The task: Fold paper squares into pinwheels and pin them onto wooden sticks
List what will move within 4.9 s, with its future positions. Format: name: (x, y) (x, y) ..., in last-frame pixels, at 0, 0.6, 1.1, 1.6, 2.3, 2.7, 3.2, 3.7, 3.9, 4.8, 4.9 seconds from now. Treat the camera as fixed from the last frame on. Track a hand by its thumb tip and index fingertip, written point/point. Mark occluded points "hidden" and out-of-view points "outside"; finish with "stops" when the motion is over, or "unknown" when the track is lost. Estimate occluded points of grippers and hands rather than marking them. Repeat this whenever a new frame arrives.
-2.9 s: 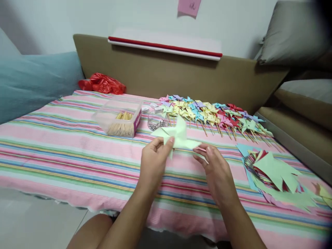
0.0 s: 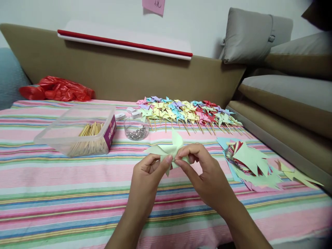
left hand: (172, 157)/(166, 170) (172, 157)/(169, 168) (176, 159)/(171, 170) (175, 161)/(169, 174) (175, 159)/(168, 173) (176, 159)/(174, 167) (174, 157)/(172, 168) (179, 158)/(173, 172) (179, 159)/(171, 172) (177, 159)/(173, 172) (177, 159)/(175, 170)
right hand: (179, 160)/(179, 160) (181, 157)/(182, 156) (182, 158)/(184, 157) (183, 158)/(188, 160) (183, 162)/(193, 164) (184, 160)/(194, 164) (183, 157)/(193, 161) (183, 158)/(186, 159) (182, 160)/(178, 160) stops

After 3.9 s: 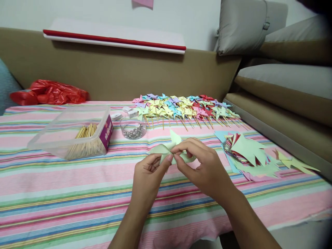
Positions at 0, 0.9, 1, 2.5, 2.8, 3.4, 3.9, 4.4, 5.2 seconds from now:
light green folded paper pinwheel: (171, 148) (171, 149) (171, 149) (176, 151) (178, 150) (177, 152) stops
left hand: (175, 156)/(168, 169) (173, 155)/(170, 168) (173, 156)/(171, 167) (176, 158)/(177, 156) (176, 159)/(177, 150) (173, 158)/(177, 150) (171, 157)/(175, 153) (171, 157)/(173, 157) (167, 158)/(173, 152)
right hand: (178, 156)/(174, 157) (176, 153)/(174, 157) (176, 153)/(175, 157) (178, 154)/(185, 147) (177, 155)/(177, 139) (175, 155)/(172, 148) (175, 155)/(177, 152) (174, 154)/(177, 154) (176, 152)/(176, 152)

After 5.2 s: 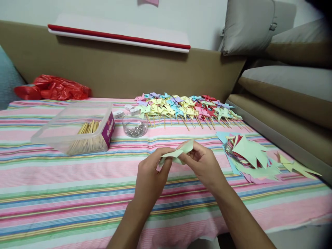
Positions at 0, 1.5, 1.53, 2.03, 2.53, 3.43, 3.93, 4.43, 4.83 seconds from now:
light green folded paper pinwheel: (177, 153) (160, 138) (161, 138) (186, 128) (184, 131) (245, 148) (238, 150) (231, 154) (225, 150)
wooden stick: hidden hidden hidden hidden hidden (206, 146) (214, 146) (211, 149) (211, 147)
left hand: (168, 157)/(175, 151) (149, 142)/(151, 139) (150, 142)/(153, 140) (92, 100)/(88, 105) (92, 100)/(86, 96) (200, 155)/(213, 152) (194, 157)/(206, 162) (188, 159)/(198, 167) (188, 159)/(200, 163)
right hand: (177, 151)/(177, 151) (160, 139)/(160, 133) (159, 140)/(159, 134) (186, 128)/(181, 128) (186, 129)/(180, 129) (252, 142)/(232, 146) (240, 136)/(241, 146) (244, 136)/(242, 147) (231, 136)/(228, 143)

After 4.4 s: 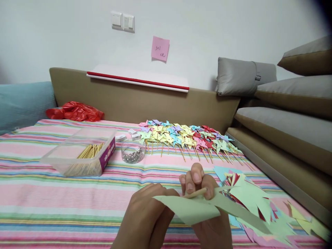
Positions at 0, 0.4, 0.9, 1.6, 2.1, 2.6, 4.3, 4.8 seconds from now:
light green folded paper pinwheel: (203, 206) (200, 199) (178, 175) (185, 163) (184, 166) (176, 162) hidden hidden
wooden stick: (187, 196) (188, 194) (178, 187) (166, 180) (164, 180) (161, 177) hidden hidden
left hand: (168, 202)/(176, 214) (169, 202)/(179, 208) (170, 194)/(173, 199) (169, 186)/(175, 173) (165, 184)/(171, 177) (165, 180)/(168, 174) unknown
right hand: (210, 191)/(210, 200) (202, 187)/(202, 192) (178, 170)/(175, 170) (185, 164)/(183, 160) (183, 167)/(182, 162) (179, 164)/(179, 157) unknown

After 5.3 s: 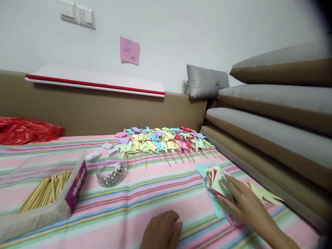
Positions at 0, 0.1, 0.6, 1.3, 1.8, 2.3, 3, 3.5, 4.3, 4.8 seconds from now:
light green slit paper square: (223, 184) (223, 184) (226, 183) (226, 187) (250, 174) (203, 175) (148, 200) (159, 194) (164, 198) (170, 212)
left hand: (177, 223)/(179, 224) (180, 227)/(182, 228) (181, 226)/(183, 232) (181, 229)/(184, 231) (182, 229)/(184, 232) (164, 199)/(171, 196) (145, 196)/(145, 188) (157, 199)/(155, 188) (170, 203)/(165, 200) (173, 217)/(171, 207)

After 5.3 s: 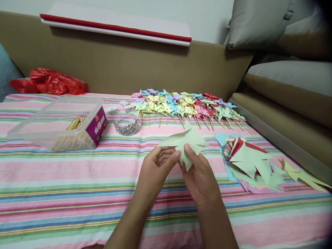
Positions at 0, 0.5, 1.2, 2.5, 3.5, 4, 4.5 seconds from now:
light green slit paper square: (185, 145) (176, 144) (161, 140) (170, 145) (171, 164) (182, 146) (183, 144)
left hand: (181, 152)/(177, 150) (175, 145)/(175, 143) (163, 143)/(165, 151) (172, 148)/(171, 146) (170, 166)/(154, 177) (170, 151)/(167, 145) (179, 151)/(177, 149)
right hand: (185, 143)/(183, 138) (180, 145)/(177, 138) (171, 154)/(169, 153) (173, 149)/(177, 151) (170, 164)/(167, 161) (181, 148)/(178, 144) (179, 147)/(179, 146)

